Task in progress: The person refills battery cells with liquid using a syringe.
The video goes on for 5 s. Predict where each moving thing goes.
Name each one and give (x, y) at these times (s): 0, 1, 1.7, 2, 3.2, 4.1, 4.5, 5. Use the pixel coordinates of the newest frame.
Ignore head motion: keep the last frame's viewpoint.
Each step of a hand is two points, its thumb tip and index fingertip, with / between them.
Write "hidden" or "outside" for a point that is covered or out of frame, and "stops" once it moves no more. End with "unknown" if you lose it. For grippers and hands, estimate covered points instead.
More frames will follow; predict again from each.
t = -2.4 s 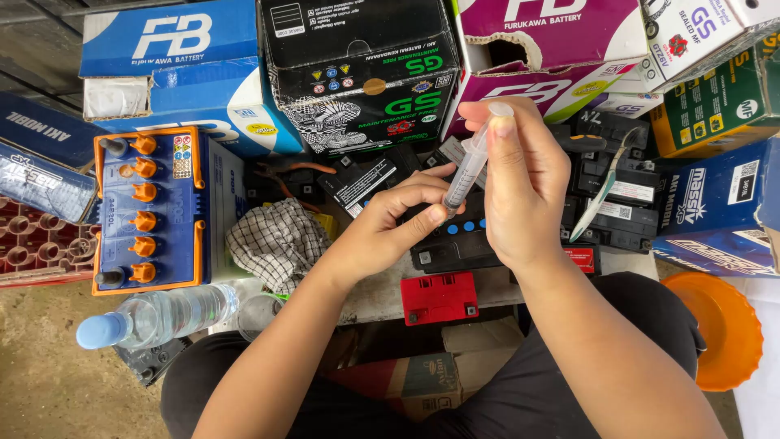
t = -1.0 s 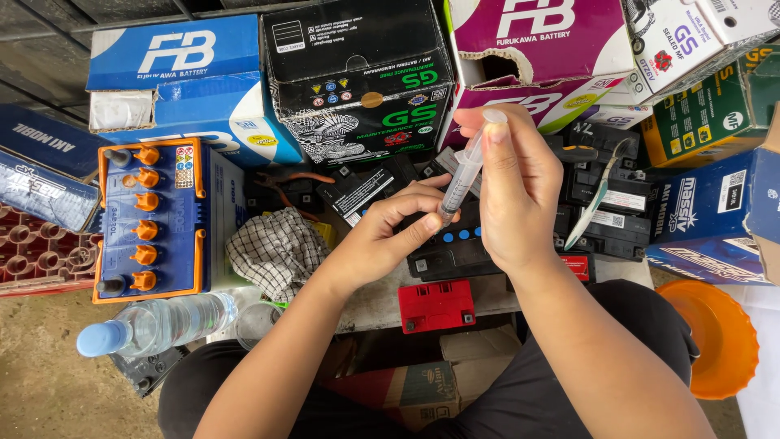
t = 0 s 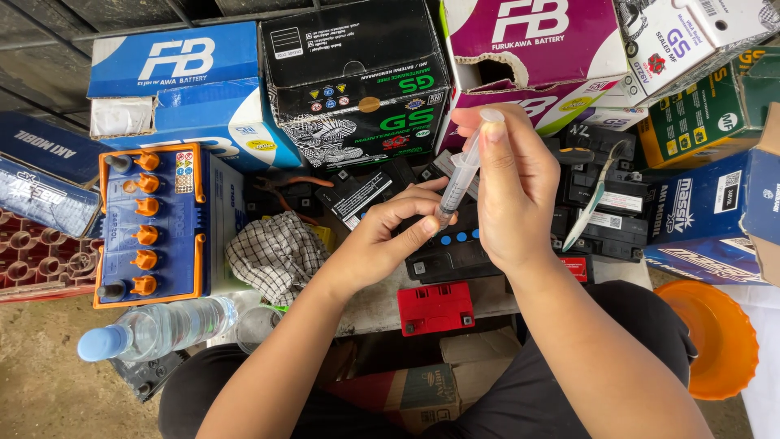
right hand: (487, 123)/(453, 114) (485, 120)/(451, 115) (487, 116)/(452, 111) (489, 116)/(457, 111) (490, 110)/(457, 105) (495, 105)/(458, 101) stops

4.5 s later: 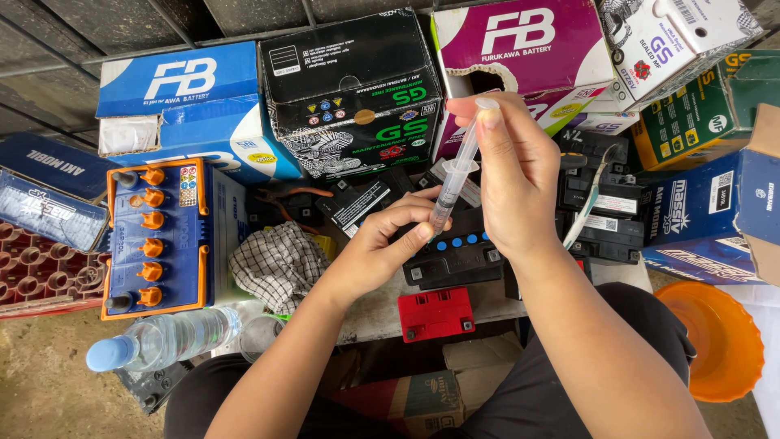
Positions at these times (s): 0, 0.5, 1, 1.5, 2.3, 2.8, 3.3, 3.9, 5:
right hand: (482, 108)/(448, 106) (482, 108)/(448, 106) (484, 106)/(450, 104) (484, 103)/(449, 99) (488, 99)/(452, 95) (498, 106)/(463, 100) (497, 106)/(465, 97) (496, 105)/(462, 93) (498, 100)/(467, 87)

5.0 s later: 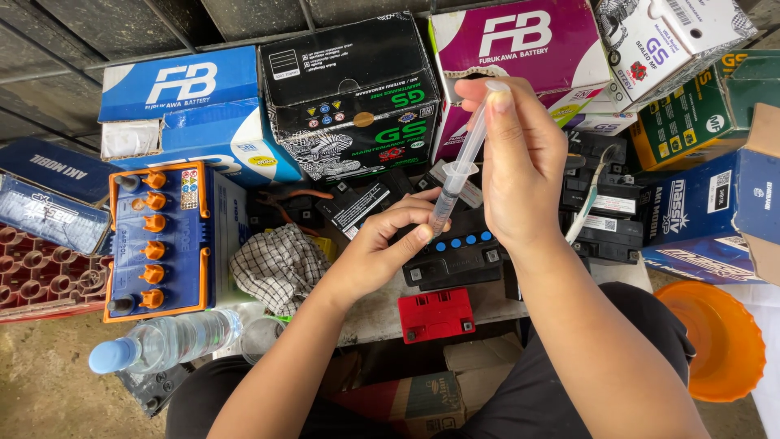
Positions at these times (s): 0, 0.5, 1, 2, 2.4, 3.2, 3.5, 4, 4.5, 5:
right hand: (494, 100)/(464, 88) (497, 100)/(467, 86) (502, 99)/(467, 87) (504, 94)/(470, 80) (507, 92)/(472, 77) (510, 92)/(482, 71) (512, 90)/(480, 71) (512, 88)/(481, 70) stops

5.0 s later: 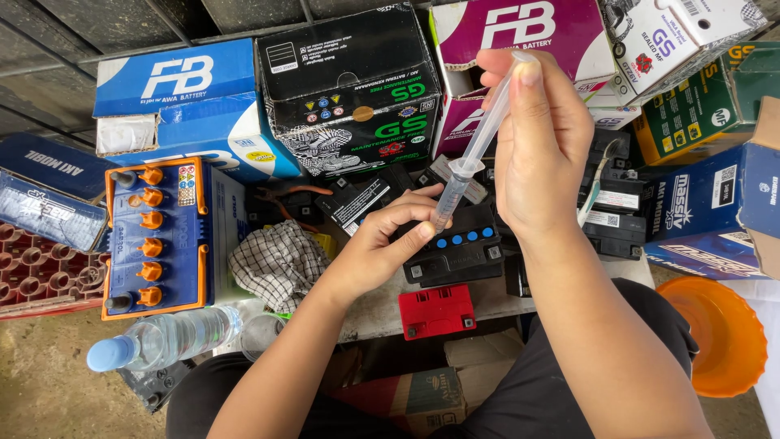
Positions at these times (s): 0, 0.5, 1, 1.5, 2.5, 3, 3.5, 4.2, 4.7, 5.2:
clear plastic syringe: (477, 148) (478, 146) (460, 147) (490, 142) (729, 399) outside (767, 429) (743, 422) (739, 422) (735, 417)
left hand: (432, 229)/(448, 224) (432, 229)/(446, 224) (427, 230)/(442, 223) (413, 228)/(427, 187) outside/(703, 383) outside outside/(755, 386) outside/(742, 414) (739, 432)/(741, 413) (759, 437)/(739, 402)
right hand: (525, 75)/(491, 56) (532, 73)/(497, 53) (446, 169)/(427, 110) (482, 148)/(468, 102) (688, 391)/(710, 382) (709, 426)/(734, 416) outside outside/(736, 416) outside/(738, 419) (682, 429)/(730, 416)

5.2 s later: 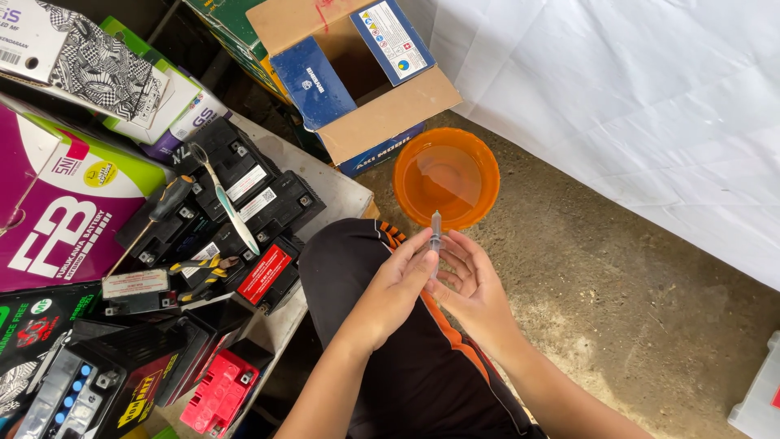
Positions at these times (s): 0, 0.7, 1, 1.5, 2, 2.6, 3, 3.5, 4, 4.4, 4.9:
clear plastic syringe: (435, 243) (431, 242) (431, 242) (432, 241) (432, 238) (431, 235) (431, 229) stops
left hand: (434, 256)/(431, 227) (443, 256)/(434, 227) (441, 256)/(433, 229) (440, 257)/(433, 231) (439, 249)/(430, 223) (427, 238)/(418, 222) (437, 230)/(424, 216) (432, 221)/(436, 211) (429, 210)/(420, 209) (435, 211)/(421, 208) (441, 211)/(432, 214)
right hand: (419, 289)/(448, 233) (413, 288)/(447, 232) (413, 287)/(445, 233) (415, 284)/(455, 227) (412, 278)/(453, 219) (406, 274)/(450, 208) (410, 282)/(455, 208) (412, 276)/(455, 202) (415, 274)/(453, 203) (415, 278)/(448, 206) (413, 279)/(444, 206)

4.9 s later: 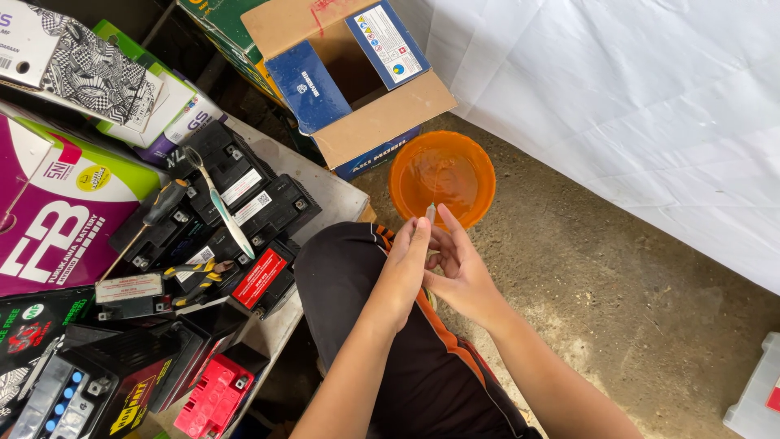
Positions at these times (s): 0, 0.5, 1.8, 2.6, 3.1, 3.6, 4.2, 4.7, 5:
right hand: (410, 281)/(441, 208) (412, 277)/(440, 209) (416, 272)/(434, 209) (416, 270)/(432, 210) (417, 268)/(432, 211) (415, 267)/(430, 211) (413, 261)/(426, 209) (411, 256)/(424, 212) (411, 254)/(424, 213)

